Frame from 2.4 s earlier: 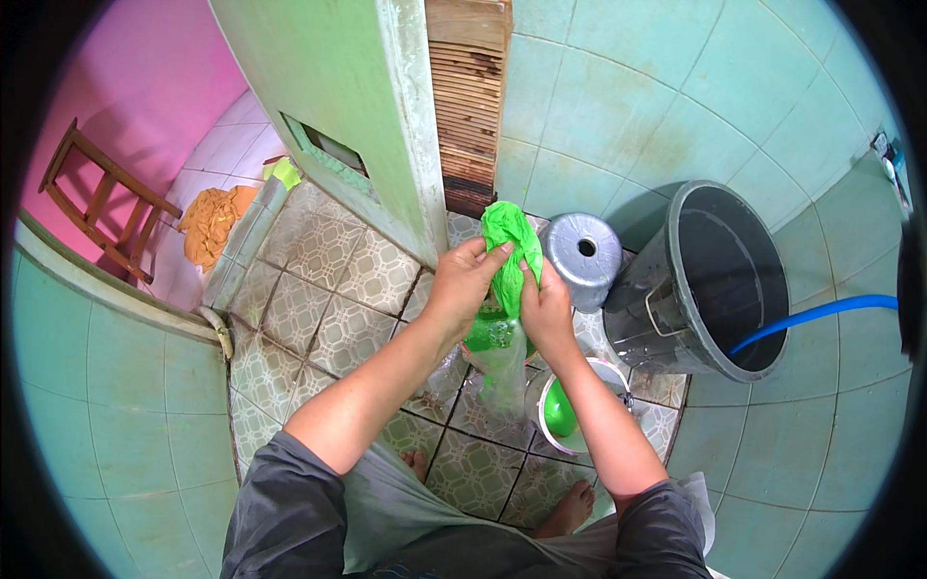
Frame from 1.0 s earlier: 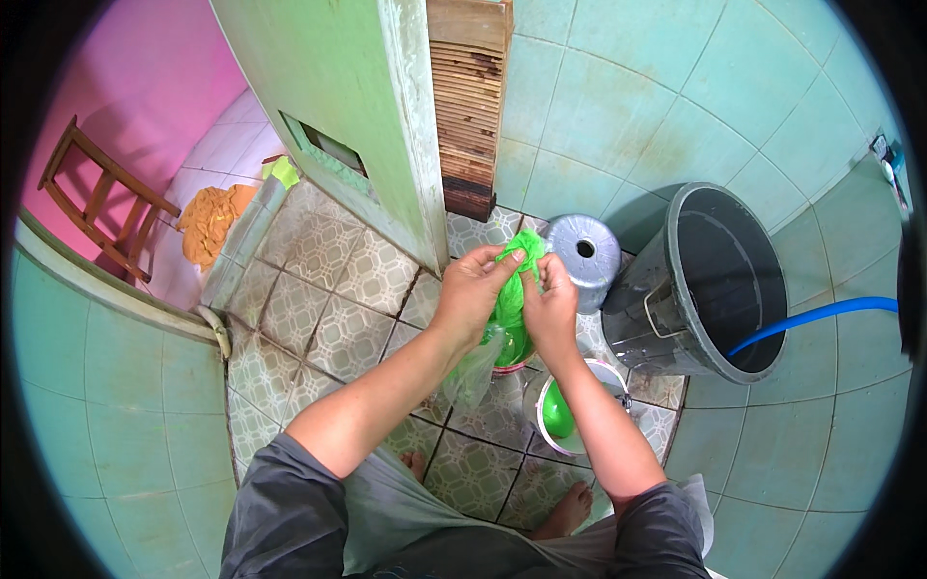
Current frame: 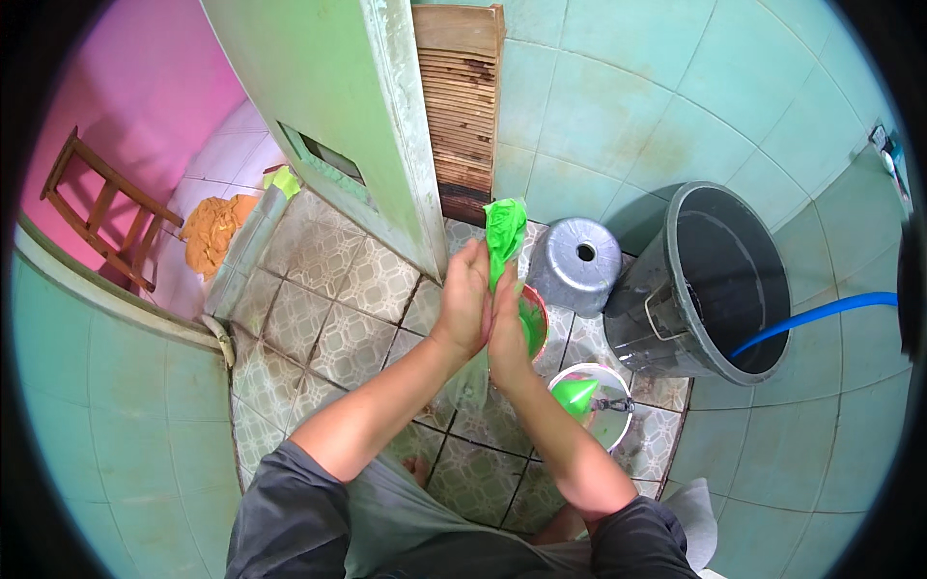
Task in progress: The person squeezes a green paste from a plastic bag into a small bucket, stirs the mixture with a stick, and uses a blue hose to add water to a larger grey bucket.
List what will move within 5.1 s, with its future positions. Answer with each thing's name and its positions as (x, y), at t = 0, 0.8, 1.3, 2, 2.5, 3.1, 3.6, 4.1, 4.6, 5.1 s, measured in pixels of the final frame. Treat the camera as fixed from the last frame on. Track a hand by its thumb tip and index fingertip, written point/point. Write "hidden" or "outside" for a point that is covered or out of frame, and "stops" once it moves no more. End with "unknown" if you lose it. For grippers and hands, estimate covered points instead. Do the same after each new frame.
plastic bag with green paste: (503, 249) (504, 255) (513, 275) (515, 272) (519, 281) (513, 286) (507, 262) (515, 257) (504, 254) (504, 255)
left hand: (467, 240)/(511, 231) (491, 241)/(514, 239) (513, 250)/(516, 247) (519, 256)/(526, 248) (510, 250)/(510, 249) (512, 258)/(517, 256) (492, 233)/(504, 233) (481, 223)/(487, 214) (477, 232)/(478, 217) (476, 231)/(474, 219)
right hand: (521, 273)/(500, 252) (508, 278)/(518, 253) (533, 264)/(538, 262) (538, 263)/(545, 253) (536, 260)/(540, 258) (525, 263)/(526, 262) (539, 263)/(535, 259) (558, 254)/(553, 238) (540, 269)/(544, 266) (503, 285)/(514, 268)

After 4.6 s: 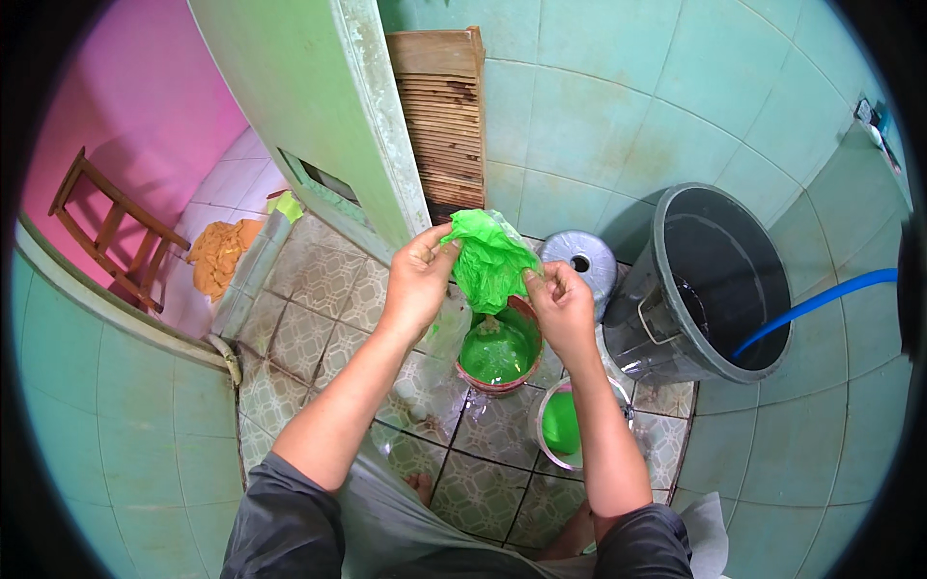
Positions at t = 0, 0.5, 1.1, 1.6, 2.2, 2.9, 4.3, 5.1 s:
plastic bag with green paste: (490, 266) (489, 267) (495, 272) (497, 290) (491, 277) (489, 263) (501, 283) (482, 261)
left hand: (461, 247)/(463, 232) (460, 245)/(457, 234) (460, 246)/(462, 231) (481, 265)/(478, 246) (488, 267)/(496, 256) (484, 269)/(497, 258) (467, 247)/(462, 243) (468, 251)/(472, 236)
right hand: (526, 280)/(530, 277) (490, 297)/(501, 281) (503, 297)/(505, 274) (519, 270)/(520, 262) (502, 296)/(502, 272) (486, 316)/(498, 253) (543, 266)/(540, 261) (497, 291)/(501, 275)

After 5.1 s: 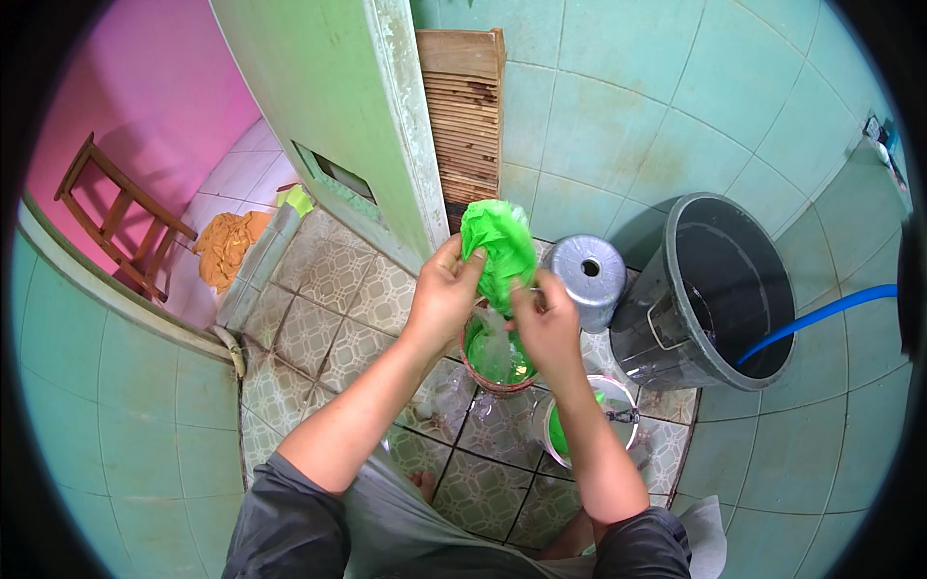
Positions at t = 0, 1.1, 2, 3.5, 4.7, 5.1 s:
plastic bag with green paste: (500, 261) (501, 285) (499, 255) (502, 271) (510, 272) (502, 268)
left hand: (487, 250)/(491, 235) (494, 263)/(498, 248) (495, 273)/(502, 253) (484, 254)/(496, 259) (488, 263)/(498, 260) (476, 248)/(481, 245)
right hand: (513, 290)/(518, 275) (531, 284)/(530, 261) (484, 312)/(492, 269) (526, 285)/(529, 274) (496, 299)/(515, 296) (501, 298)/(517, 290)

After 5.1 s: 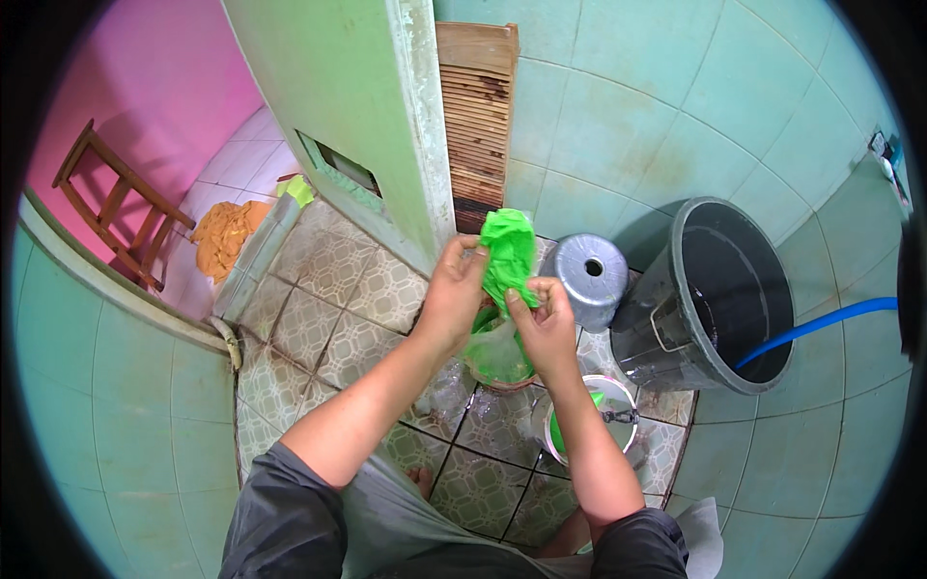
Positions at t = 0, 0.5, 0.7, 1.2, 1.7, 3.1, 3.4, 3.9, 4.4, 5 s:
plastic bag with green paste: (508, 266) (517, 275) (525, 278) (522, 306) (514, 313) (529, 309) (546, 317) (557, 324) (540, 330) (542, 357)
left hand: (484, 246)/(488, 243) (509, 262)/(504, 252) (507, 265)/(503, 256) (515, 283)/(508, 270) (514, 275)/(512, 265) (517, 273)/(512, 263) (528, 283)/(524, 272) (537, 327)/(550, 324) (518, 337)/(532, 333) (533, 369)/(557, 370)
right hand: (506, 297)/(522, 289) (519, 295)/(530, 295) (522, 301)/(534, 300) (547, 283)/(550, 268) (540, 284)/(541, 270) (553, 292)/(552, 284) (573, 283)/(576, 279) (579, 285)/(574, 276) (585, 323)/(581, 316) (561, 322)/(559, 316)

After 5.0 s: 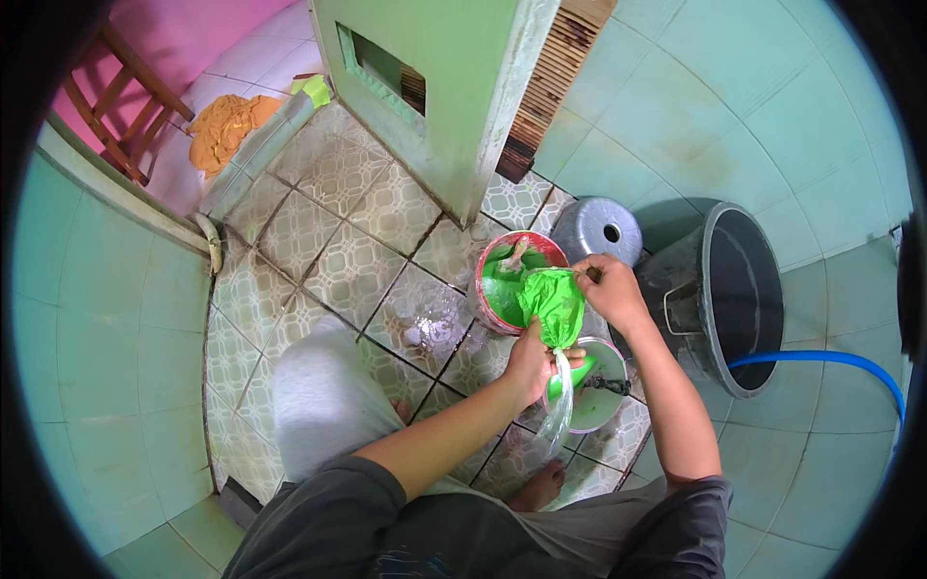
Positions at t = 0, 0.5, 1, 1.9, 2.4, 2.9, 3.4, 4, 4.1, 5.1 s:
plastic bag with green paste: (553, 308) (544, 302) (543, 307) (536, 310) (540, 307) (545, 309) (543, 303) (543, 296) stops
left hand: (541, 319)/(562, 325) (554, 326)/(556, 334) (553, 322)/(559, 325) (552, 314)/(563, 323) (562, 322)/(564, 329) (573, 331)/(572, 345) (571, 331)/(568, 342) (576, 332)/(565, 333) (576, 332)/(566, 333) (574, 333)/(569, 342)
right hand: (582, 278)/(580, 272) (569, 277)/(567, 270) (569, 298)/(570, 288) (568, 326)/(563, 327) (551, 317)/(545, 331) (547, 320)/(538, 326) (550, 315)/(543, 315) (547, 301)/(538, 309) (547, 299)/(538, 308) (542, 295)/(545, 316)

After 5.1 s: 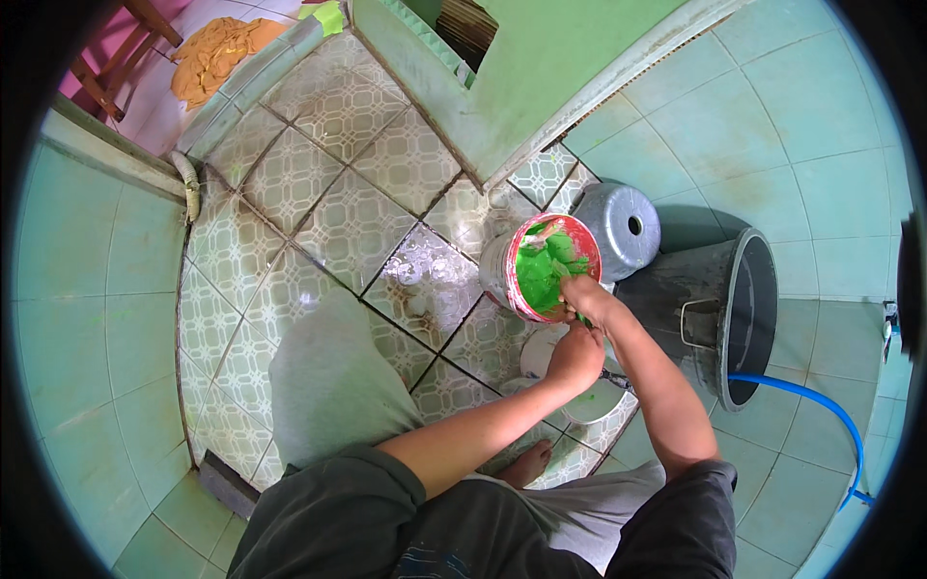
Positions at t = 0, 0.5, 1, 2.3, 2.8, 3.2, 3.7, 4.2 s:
plastic bag with green paste: (569, 278) (589, 312) (592, 315) (574, 298) (563, 298) (573, 291) (560, 290) (561, 287)
left hand: (596, 328)/(586, 335) (609, 342)/(599, 352) (606, 338)/(597, 350) (578, 316)/(584, 327) (579, 325)/(582, 337) (583, 322)/(589, 341) (577, 321)/(576, 333) (585, 327)/(577, 327)
right hand: (563, 280)/(561, 302) (559, 273)/(560, 292) (567, 274)/(563, 290) (587, 319)/(573, 323) (577, 318)/(564, 323) (577, 314)/(563, 321) (567, 306)/(556, 314) (567, 302)/(559, 311)

